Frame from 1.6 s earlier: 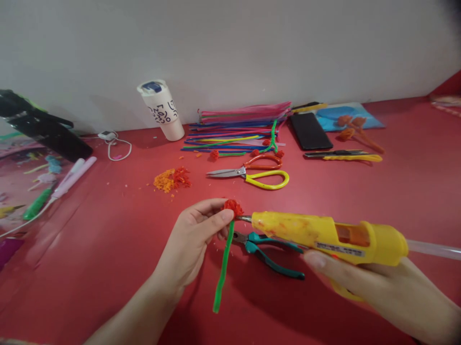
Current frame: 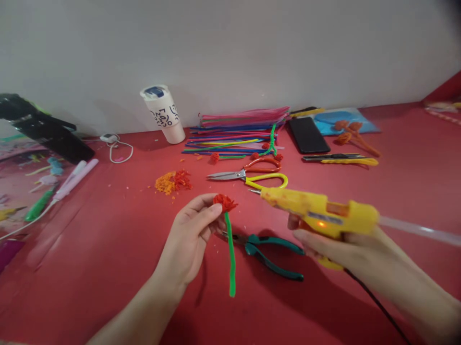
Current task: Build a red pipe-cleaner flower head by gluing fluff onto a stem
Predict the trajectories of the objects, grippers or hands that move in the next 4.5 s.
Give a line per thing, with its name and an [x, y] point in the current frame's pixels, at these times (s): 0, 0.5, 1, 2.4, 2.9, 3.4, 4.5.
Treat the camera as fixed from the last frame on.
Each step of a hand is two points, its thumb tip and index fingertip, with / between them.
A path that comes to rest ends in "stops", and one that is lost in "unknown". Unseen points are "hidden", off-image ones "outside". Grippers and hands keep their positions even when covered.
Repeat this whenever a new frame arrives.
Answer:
red pipe-cleaner flower with green stem: [225, 206] [231, 213] [249, 228] [250, 231] [252, 233] [252, 233] [249, 226]
yellow hot glue gun: [324, 215] [296, 201] [308, 199] stops
left hand: [222, 205]/[224, 202] [228, 215]/[230, 205] [246, 227]/[246, 219] [255, 243]/[258, 218] [254, 245]/[260, 220] [251, 240]/[259, 215] [258, 239]/[258, 216]
right hand: [295, 231]/[292, 227] [287, 208]/[321, 227] [272, 237]/[266, 240] [273, 238]/[273, 247] [273, 239]/[274, 245] [276, 233]/[280, 240] [271, 236]/[264, 242]

